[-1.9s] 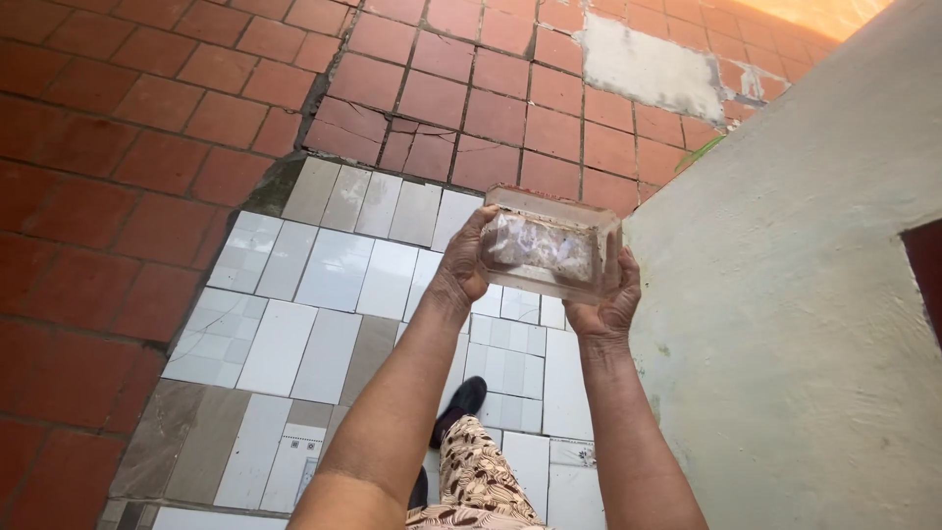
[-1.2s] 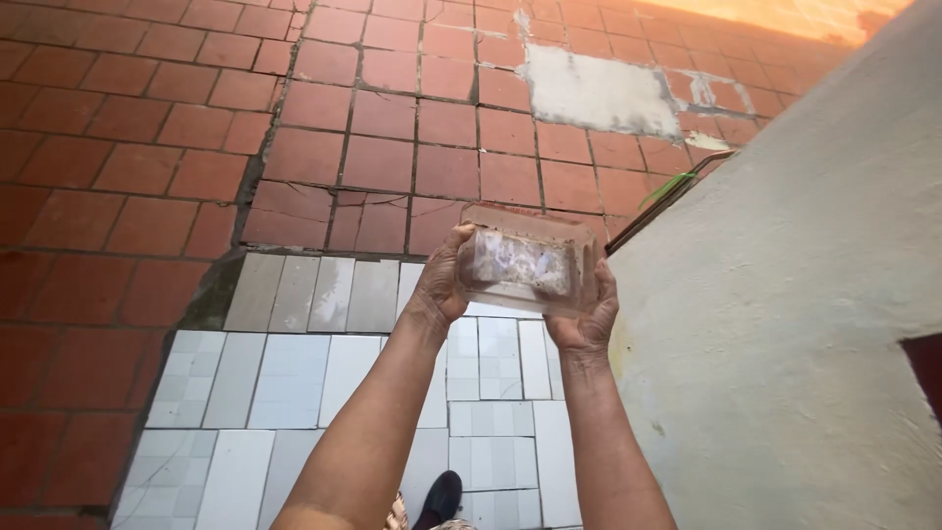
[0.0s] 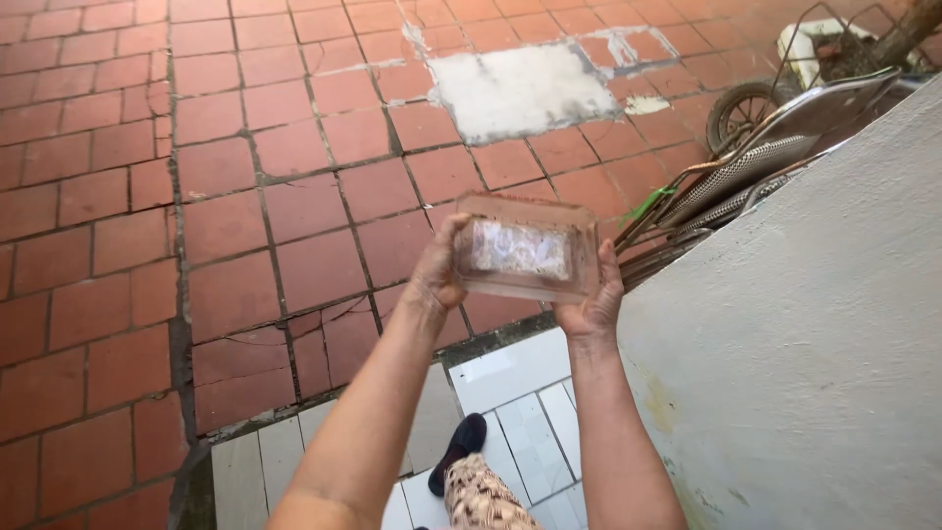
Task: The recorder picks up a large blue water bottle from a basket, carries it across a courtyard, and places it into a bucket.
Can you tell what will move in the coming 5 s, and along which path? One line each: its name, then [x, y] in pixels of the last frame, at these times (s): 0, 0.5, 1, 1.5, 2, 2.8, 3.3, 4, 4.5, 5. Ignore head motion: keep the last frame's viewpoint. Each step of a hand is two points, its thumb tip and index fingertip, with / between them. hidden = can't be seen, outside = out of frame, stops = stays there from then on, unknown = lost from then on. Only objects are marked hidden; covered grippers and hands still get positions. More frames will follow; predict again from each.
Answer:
clear plastic food container: [525, 249] [553, 166] [524, 77] [521, 44] [562, 10] outside outside outside outside outside
left hand: [468, 209]/[485, 214] [501, 125]/[512, 134] [482, 38]/[499, 50] [480, 6]/[494, 22] outside outside outside outside outside outside
right hand: [612, 239]/[591, 220] [621, 165]/[617, 149] [586, 71]/[581, 61] [586, 33]/[573, 31] [616, 4]/[610, 2] outside outside outside outside outside

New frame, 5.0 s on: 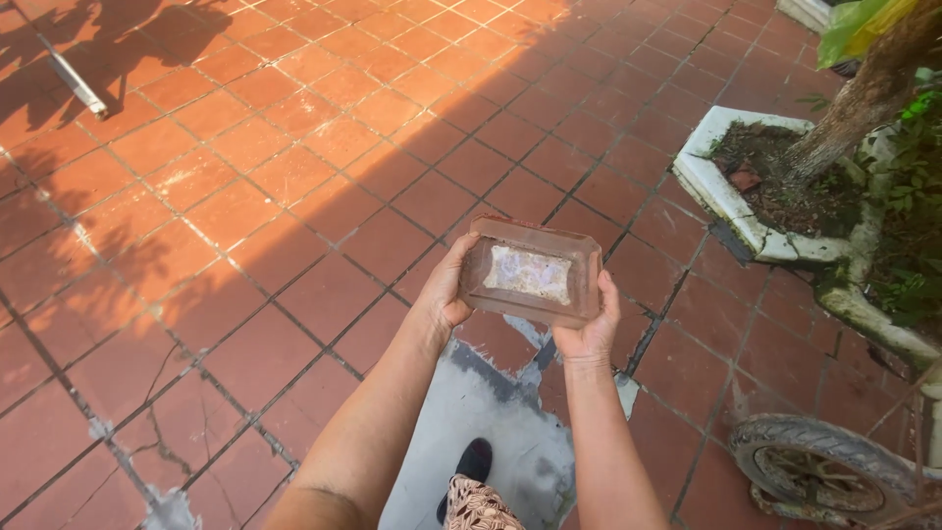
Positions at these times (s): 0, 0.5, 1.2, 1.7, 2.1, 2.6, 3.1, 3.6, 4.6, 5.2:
clear plastic food container: [531, 272] [552, 192] [509, 104] [529, 86] [569, 41] [578, 1] outside outside outside outside
left hand: [473, 232]/[493, 236] [501, 154]/[518, 161] [468, 70]/[484, 83] [494, 50]/[508, 65] [538, 5]/[550, 20] outside outside outside outside outside
right hand: [607, 273]/[593, 252] [619, 191]/[606, 179] [561, 103]/[556, 101] [577, 87]/[573, 87] [616, 44]/[611, 45] outside/[616, 2] outside outside outside outside

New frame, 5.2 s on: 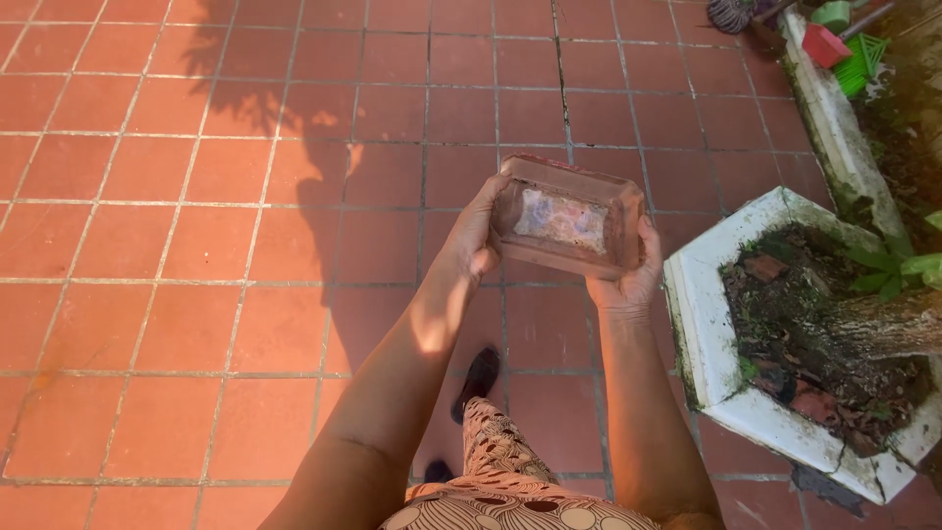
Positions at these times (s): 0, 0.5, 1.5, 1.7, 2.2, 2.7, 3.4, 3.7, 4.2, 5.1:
clear plastic food container: [565, 218] [570, 95] outside outside outside outside outside outside outside outside
left hand: [503, 176]/[521, 180] [514, 56]/[532, 69] outside outside outside outside outside outside outside outside
right hand: [644, 222]/[631, 203] [640, 97]/[630, 91] outside outside outside outside outside outside outside outside

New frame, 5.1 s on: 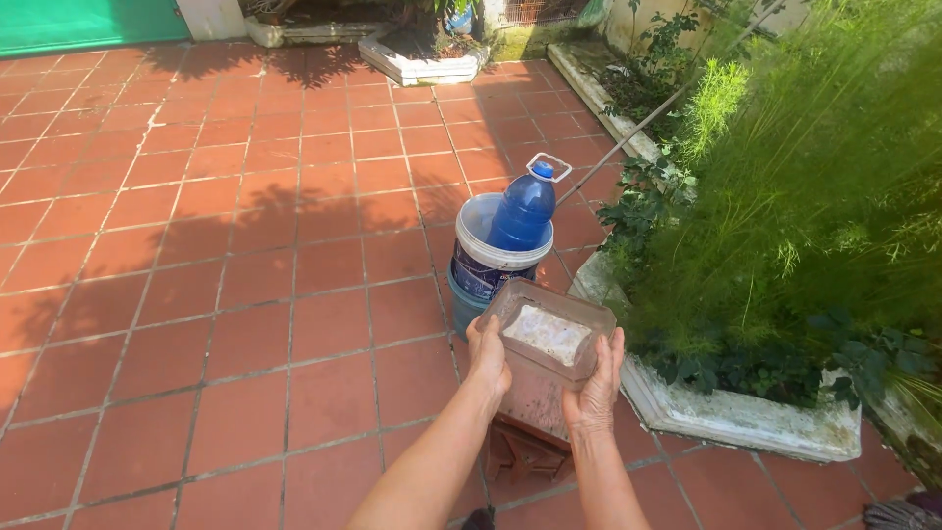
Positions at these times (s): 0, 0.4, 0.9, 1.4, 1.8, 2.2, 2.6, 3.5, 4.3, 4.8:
clear plastic food container: [548, 331] [564, 265] [539, 224] [501, 229] [489, 239] [483, 232] [483, 232] hidden hidden hidden
left hand: [493, 320]/[483, 317] [542, 280]/[519, 270] [531, 258]/[515, 254] [496, 258]/[491, 266] [482, 261]/[487, 271] [506, 255]/[507, 265] [634, 318]/[644, 338] outside unknown
right hand: [602, 339]/[617, 325] [598, 268]/[614, 259] [552, 228]/[575, 219] [503, 230]/[526, 225] [486, 251]/[511, 246] [526, 263]/[534, 273] [678, 412]/[666, 395] outside unknown

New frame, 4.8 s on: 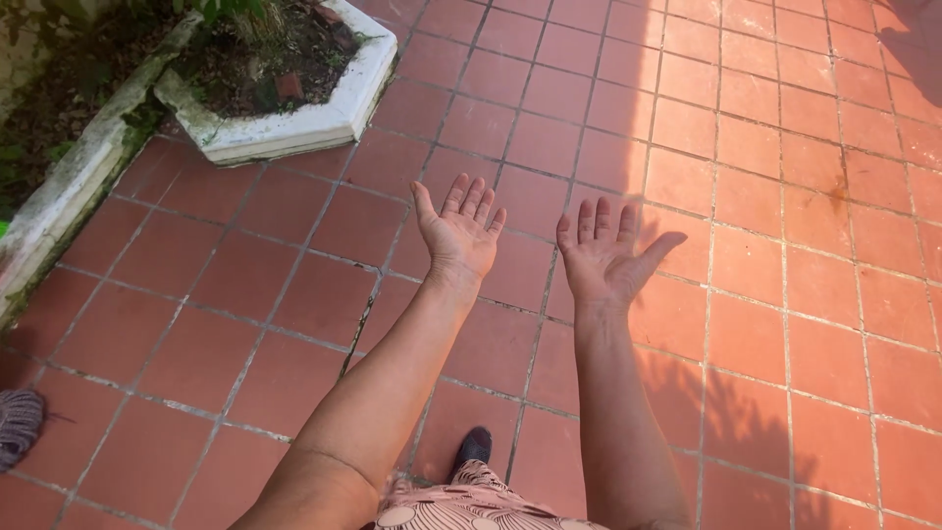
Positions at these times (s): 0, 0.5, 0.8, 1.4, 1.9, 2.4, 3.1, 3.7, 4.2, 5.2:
left hand: [411, 183]/[464, 173] [431, 87]/[475, 82] [434, 3]/[477, 1] outside outside outside outside outside outside outside
right hand: [685, 233]/[627, 203] [669, 122]/[618, 111] [673, 19]/[627, 17] outside outside outside outside outside outside outside

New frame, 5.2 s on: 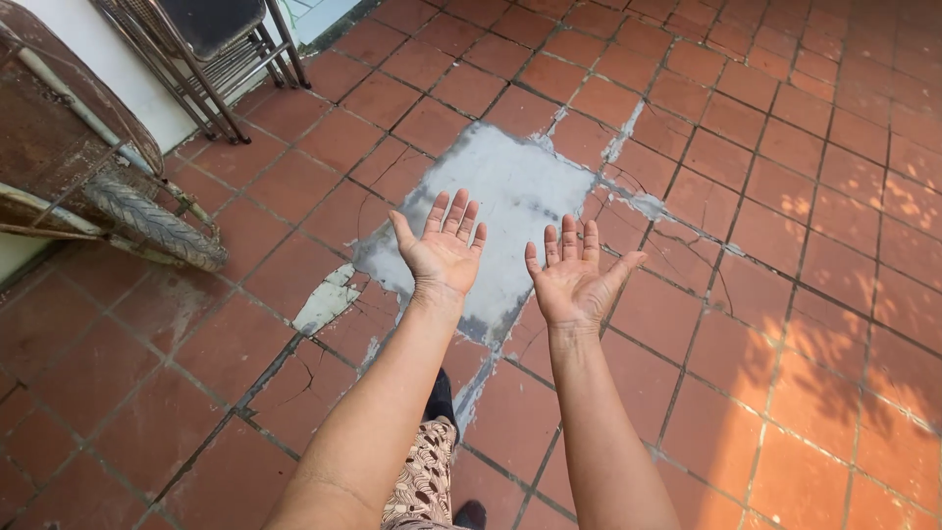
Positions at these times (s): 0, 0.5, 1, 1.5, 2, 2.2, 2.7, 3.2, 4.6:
left hand: [390, 207]/[447, 190] [382, 91]/[428, 82] [435, 7]/[466, 9] outside outside outside outside outside outside
right hand: [647, 251]/[590, 218] [611, 102]/[566, 95] [647, 20]/[602, 23] outside outside outside outside outside outside

